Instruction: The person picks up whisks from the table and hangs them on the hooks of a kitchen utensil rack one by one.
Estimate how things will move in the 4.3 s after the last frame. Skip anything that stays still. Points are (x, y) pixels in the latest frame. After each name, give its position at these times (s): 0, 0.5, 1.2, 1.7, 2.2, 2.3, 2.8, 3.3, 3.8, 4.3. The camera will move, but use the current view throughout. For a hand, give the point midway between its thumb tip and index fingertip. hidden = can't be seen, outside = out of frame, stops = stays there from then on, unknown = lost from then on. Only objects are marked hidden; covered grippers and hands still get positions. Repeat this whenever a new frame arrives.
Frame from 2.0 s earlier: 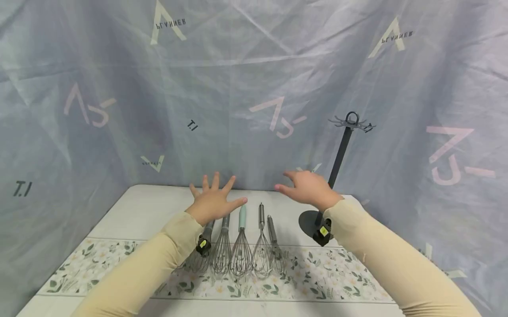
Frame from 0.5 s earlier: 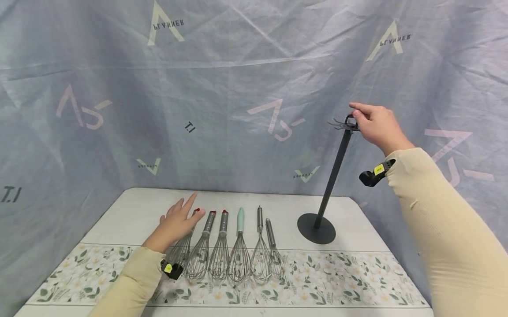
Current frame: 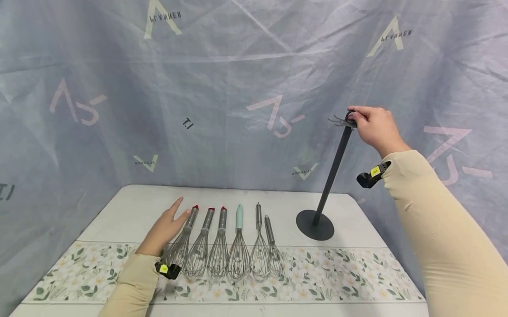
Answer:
steel whisk with red tip: (182, 240) (182, 240) (185, 238) (181, 226) (181, 216) (182, 213) (187, 199) (202, 189) (220, 174) (242, 160)
left hand: (186, 203) (187, 217) (190, 223) (186, 212) (186, 200) (186, 198) (191, 184) (207, 173) (225, 159) (247, 146)

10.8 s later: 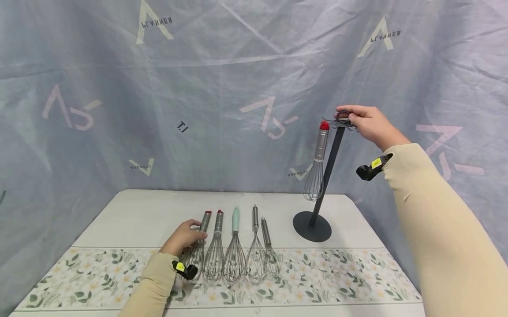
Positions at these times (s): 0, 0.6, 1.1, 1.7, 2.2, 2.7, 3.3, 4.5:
steel whisk with red tip: (199, 242) (199, 243) (197, 242) (196, 243) (195, 243) (195, 243) (189, 236) (221, 185)
left hand: (203, 231) (203, 231) (202, 231) (202, 231) (202, 231) (202, 231) (196, 221) (223, 171)

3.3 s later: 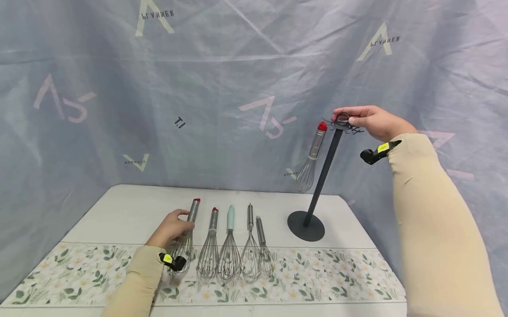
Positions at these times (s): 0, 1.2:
steel whisk with red tip: (187, 233) (217, 183)
left hand: (191, 219) (221, 168)

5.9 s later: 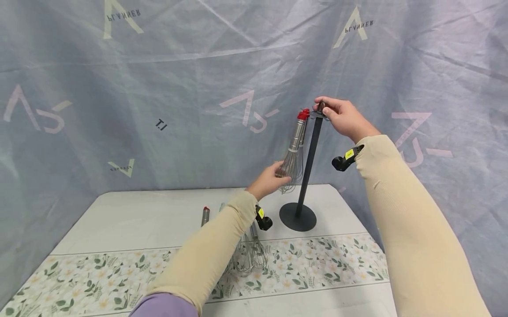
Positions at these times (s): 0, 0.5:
left hand: (289, 169) (285, 181)

